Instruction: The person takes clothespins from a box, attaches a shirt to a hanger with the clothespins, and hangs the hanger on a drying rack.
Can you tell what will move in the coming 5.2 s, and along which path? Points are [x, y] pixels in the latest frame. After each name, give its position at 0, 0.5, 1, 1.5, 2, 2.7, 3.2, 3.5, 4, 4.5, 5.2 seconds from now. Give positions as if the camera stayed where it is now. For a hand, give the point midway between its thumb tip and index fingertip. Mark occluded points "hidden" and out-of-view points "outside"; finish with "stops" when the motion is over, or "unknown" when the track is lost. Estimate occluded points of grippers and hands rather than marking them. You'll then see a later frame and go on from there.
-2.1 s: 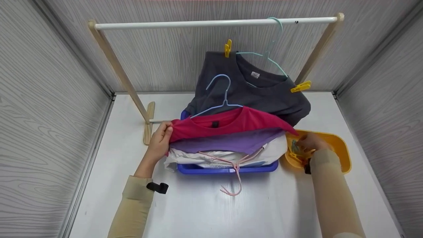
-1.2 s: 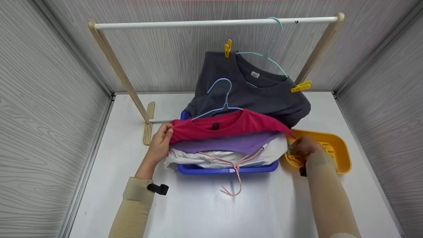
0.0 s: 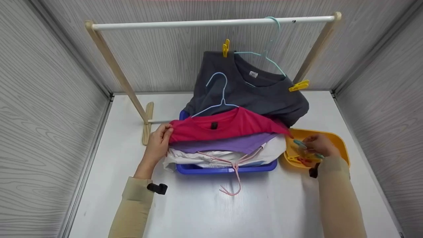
light blue clothespin: [300, 143] [302, 138] [303, 132] [304, 127] [302, 127] [280, 127] [254, 128] [241, 128] [225, 128] [209, 126] [193, 121]
right hand: [300, 140] [302, 135] [304, 129] [303, 124] [301, 124] [282, 122] [257, 123] [243, 124] [226, 123] [209, 120] [192, 115]

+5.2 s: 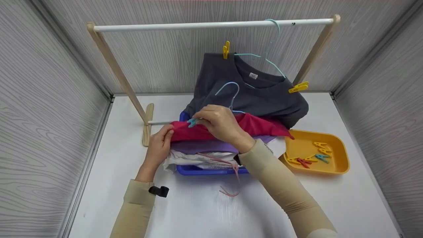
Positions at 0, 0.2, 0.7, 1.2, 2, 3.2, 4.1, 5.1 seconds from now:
light blue clothespin: [193, 122] [190, 124] [189, 127] [187, 129] [185, 124] [180, 121] stops
right hand: [192, 116] [188, 118] [186, 120] [183, 124] [201, 132] [288, 118] [314, 131] [313, 143]

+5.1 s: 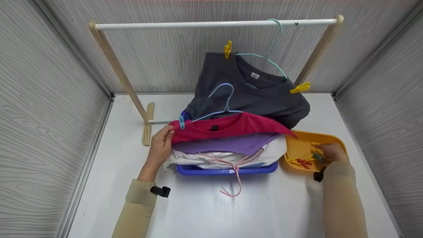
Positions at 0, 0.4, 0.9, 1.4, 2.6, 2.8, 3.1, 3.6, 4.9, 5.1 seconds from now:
yellow clothespin: [317, 145] [311, 145] [315, 143] [316, 141] [312, 135] [313, 136] [315, 137] [309, 129] [287, 123] [281, 120]
right hand: [313, 143] [306, 141] [311, 140] [312, 141] [310, 133] [311, 133] [311, 133] [309, 127] [289, 119] [284, 116]

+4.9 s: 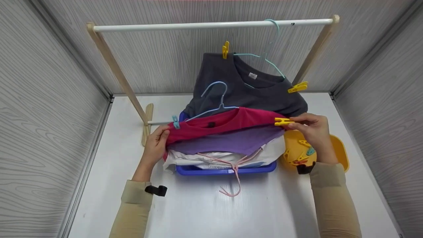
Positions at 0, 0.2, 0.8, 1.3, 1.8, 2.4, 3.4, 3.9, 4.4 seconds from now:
yellow clothespin: [284, 122] [278, 119] [268, 118] [262, 117] [260, 118] [260, 117] [261, 120] [262, 117] [264, 109]
left hand: [168, 127] [168, 127] [169, 128] [169, 129] [170, 130] [169, 129] [168, 128] [168, 126] [161, 118]
right hand: [287, 118] [282, 116] [271, 114] [265, 115] [261, 114] [264, 116] [269, 122] [273, 121] [275, 115]

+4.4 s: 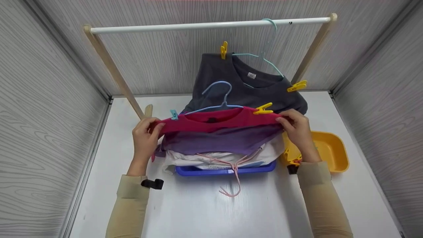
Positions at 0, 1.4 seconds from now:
red T-shirt on a blue hanger: [222, 122] [225, 100]
light blue clothespin: [174, 116] [178, 71]
yellow clothespin: [263, 109] [271, 75]
left hand: [160, 119] [158, 82]
right hand: [275, 114] [285, 89]

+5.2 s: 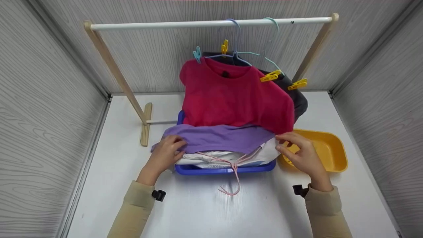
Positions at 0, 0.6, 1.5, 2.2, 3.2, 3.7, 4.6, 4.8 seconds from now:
purple shirt on a pink hanger: [223, 139] [223, 136] [223, 129] [223, 121] [221, 115] stops
left hand: [183, 144] [182, 142] [173, 123] [161, 108] [155, 103] [155, 105] stops
right hand: [274, 140] [268, 144] [294, 135] [313, 128] [304, 129] [299, 136] unknown

